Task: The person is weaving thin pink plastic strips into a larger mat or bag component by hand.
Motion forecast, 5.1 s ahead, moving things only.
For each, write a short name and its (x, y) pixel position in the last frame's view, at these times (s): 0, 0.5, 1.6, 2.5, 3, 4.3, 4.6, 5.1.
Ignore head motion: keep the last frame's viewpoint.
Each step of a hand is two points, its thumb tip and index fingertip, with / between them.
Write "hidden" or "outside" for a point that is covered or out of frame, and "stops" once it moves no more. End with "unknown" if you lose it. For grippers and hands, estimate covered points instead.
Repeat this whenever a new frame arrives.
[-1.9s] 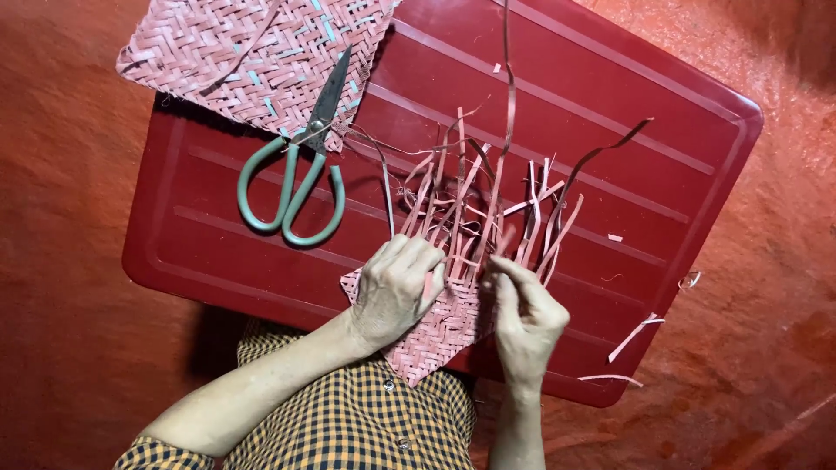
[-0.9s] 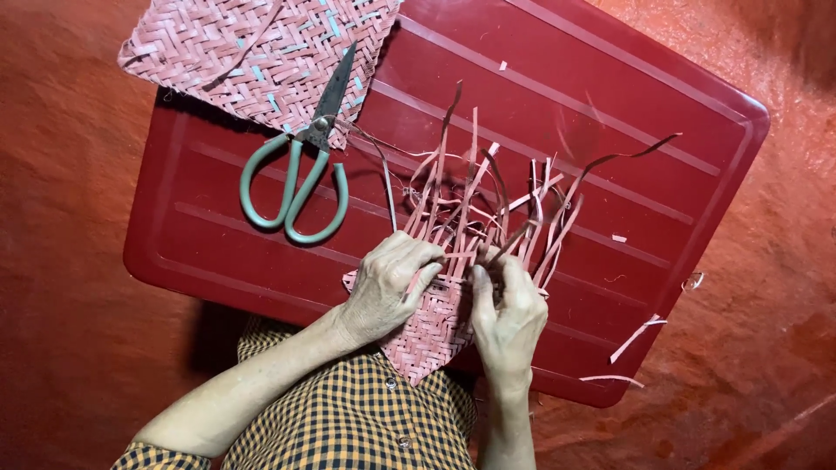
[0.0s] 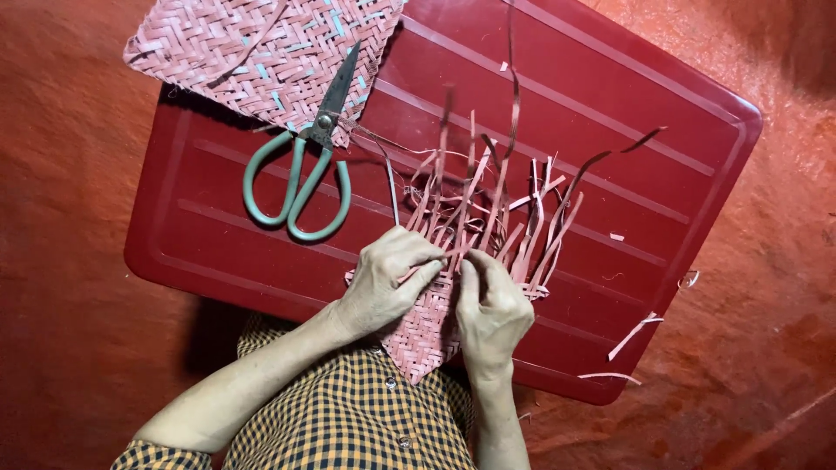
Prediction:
partly woven pink mat with loose strips: (438, 308) (433, 306) (442, 312) (452, 323) (454, 328) (457, 329) (456, 331) (443, 315)
left hand: (442, 262)/(447, 262) (432, 274)/(442, 264) (432, 280)/(440, 263) (453, 291)/(472, 280) (456, 295)/(467, 285) (457, 297)/(465, 284) (460, 298)/(464, 286) (448, 291)/(455, 276)
right hand: (467, 260)/(468, 255) (451, 271)/(456, 274) (487, 268)/(489, 268) (523, 283)/(524, 277) (526, 284)/(525, 280) (527, 304)/(552, 280) (527, 289)/(532, 295) (498, 284)/(502, 290)

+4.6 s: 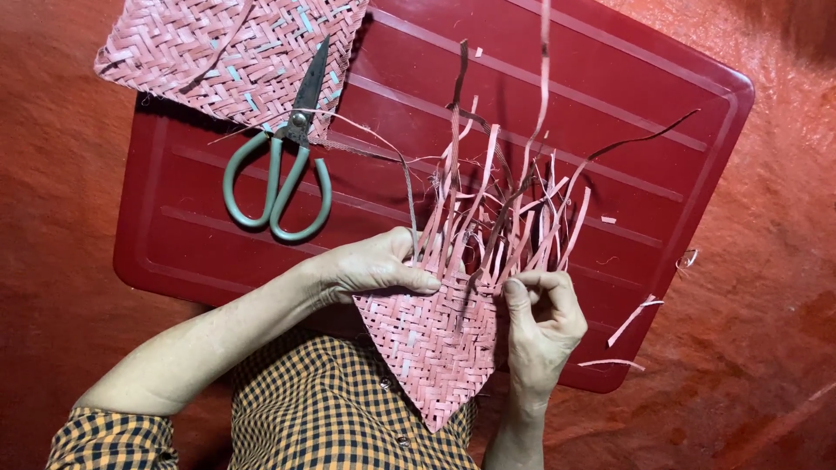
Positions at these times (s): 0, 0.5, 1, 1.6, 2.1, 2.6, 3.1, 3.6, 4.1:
partly woven pink mat with loose strips: (441, 322) (430, 307) (433, 296) stops
left hand: (444, 289)/(450, 277) (433, 283)/(440, 268) (423, 263)/(424, 257) (437, 259)/(459, 241) (452, 271)/(450, 270) (454, 273)/(447, 276) (450, 269)/(446, 273) (448, 271)/(449, 273) (446, 271)/(453, 261)
right hand: (511, 276)/(517, 282) (484, 273)/(490, 279) (475, 264)/(481, 274) (480, 264)/(483, 270) (520, 270)/(516, 262) (482, 252)/(507, 219) (471, 253)/(493, 253) (530, 245)/(543, 201) (547, 263)/(566, 242)

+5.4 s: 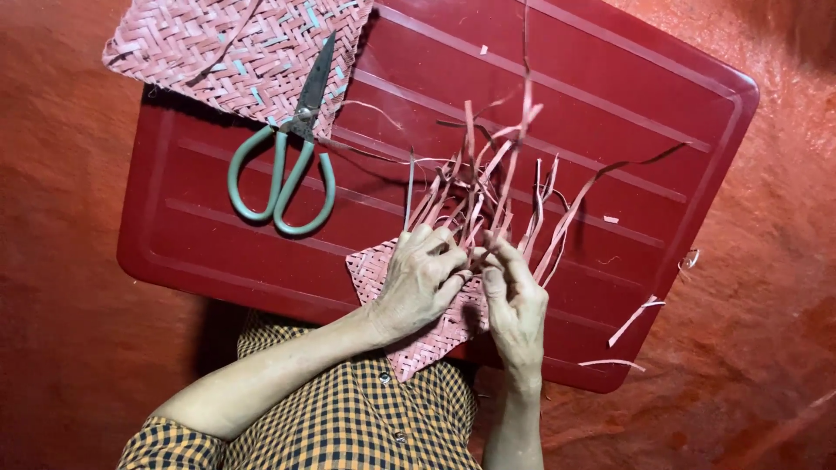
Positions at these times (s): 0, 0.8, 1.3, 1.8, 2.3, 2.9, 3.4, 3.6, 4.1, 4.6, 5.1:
left hand: (466, 273)/(456, 273) (451, 272)/(451, 264) (449, 263)/(458, 256) (433, 267)/(449, 262) (445, 276)/(444, 277) (463, 276)/(454, 274) (464, 266)/(458, 270) (464, 269)/(455, 268) (470, 273)/(476, 273) (478, 268)/(478, 263) (465, 275)/(475, 275)
right hand: (488, 263)/(485, 235) (470, 310)/(474, 310) (478, 272)/(484, 274) (472, 279)/(482, 276) (477, 276)/(483, 266) (476, 273)/(478, 262) (521, 306)/(512, 295) (490, 313)/(487, 292) (473, 318)/(483, 286) (466, 322)/(475, 291) (484, 324)/(482, 302)

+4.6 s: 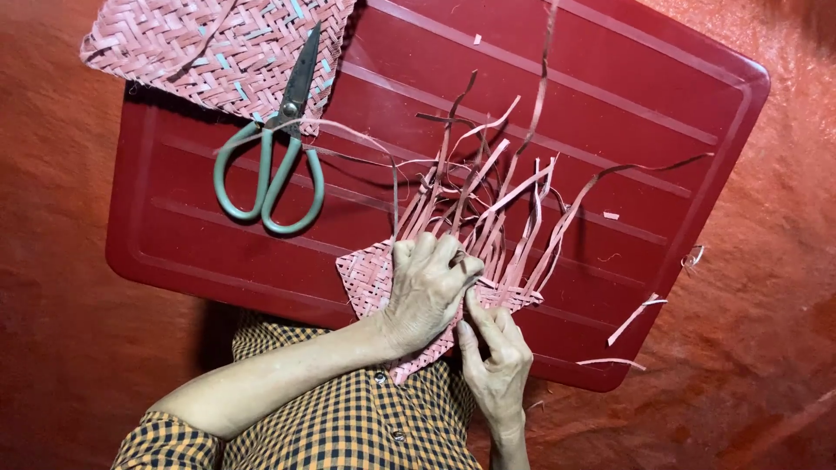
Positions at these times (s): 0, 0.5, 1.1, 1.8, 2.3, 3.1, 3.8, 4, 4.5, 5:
left hand: (473, 268)/(473, 263) (459, 275)/(470, 275) (470, 281)/(464, 282) (464, 281)/(468, 278) (466, 282)/(468, 282) (467, 276)/(464, 279) (446, 289)/(454, 285) (453, 290)/(454, 292) (445, 294)/(479, 266) (433, 281)/(460, 272)
right hand: (461, 323)/(470, 291) (479, 325)/(477, 303) (495, 247)/(495, 241) (513, 250)/(509, 258) (511, 264)/(519, 232) (505, 298)/(519, 303) (512, 289)/(497, 270) (505, 285)/(483, 281) (504, 328)/(489, 298) (488, 326)/(485, 296)

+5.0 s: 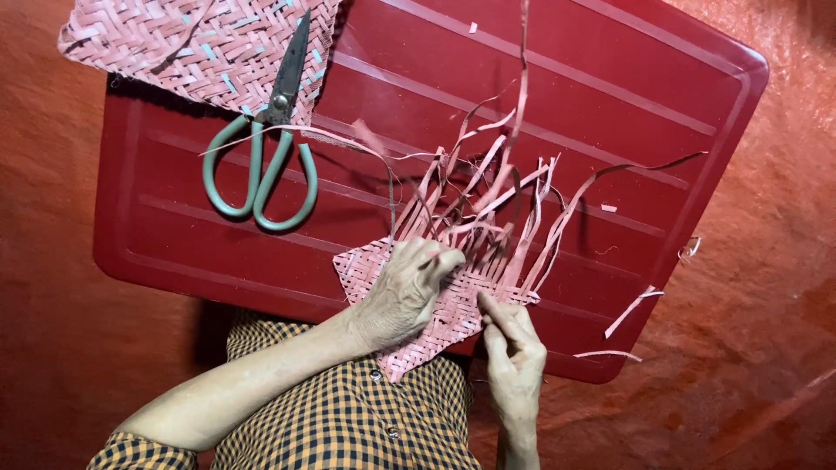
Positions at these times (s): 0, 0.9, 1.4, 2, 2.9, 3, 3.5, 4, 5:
left hand: (431, 277)/(458, 267) (454, 280)/(488, 260) (439, 274)/(482, 259) (514, 292)/(519, 290) (529, 285)/(529, 273) (529, 282)/(533, 271) (534, 289)/(508, 295) (517, 290)/(504, 292) (525, 284)/(511, 285)
right hand: (487, 321)/(483, 291) (478, 319)/(476, 289) (550, 284)/(556, 266) (548, 286)/(553, 283) (536, 284)/(541, 284) (538, 285)/(540, 287) (537, 284)/(533, 291) (555, 306)/(543, 287) (558, 300)/(554, 294)

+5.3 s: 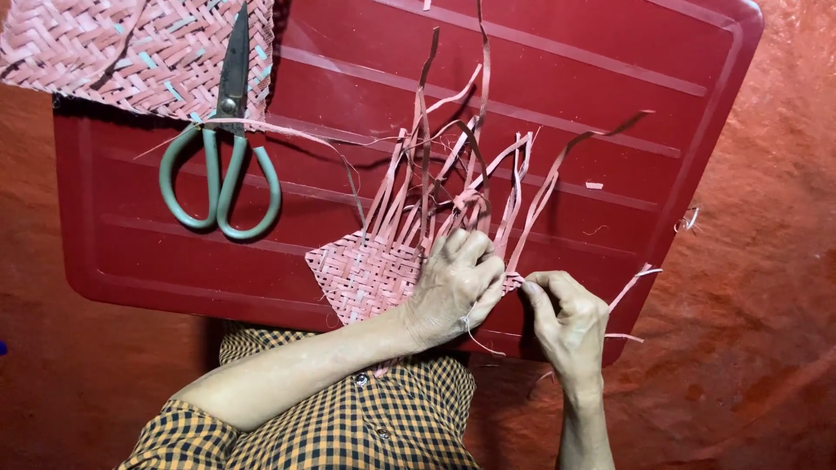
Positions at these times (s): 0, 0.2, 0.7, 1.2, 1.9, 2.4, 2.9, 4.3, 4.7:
left hand: (503, 274)/(488, 275) (499, 274)/(489, 272) (498, 278)/(485, 282) (467, 267)/(492, 258) (482, 277)/(517, 257) (486, 273)/(510, 236) (485, 262)/(515, 243) (500, 254)/(517, 240) (505, 266)/(508, 252)
right hand: (527, 281)/(527, 284) (519, 277)/(523, 282) (543, 273)/(537, 267) (515, 273)/(515, 272) (524, 274)/(521, 275) (530, 277)/(523, 274) (527, 278)/(522, 275) stops

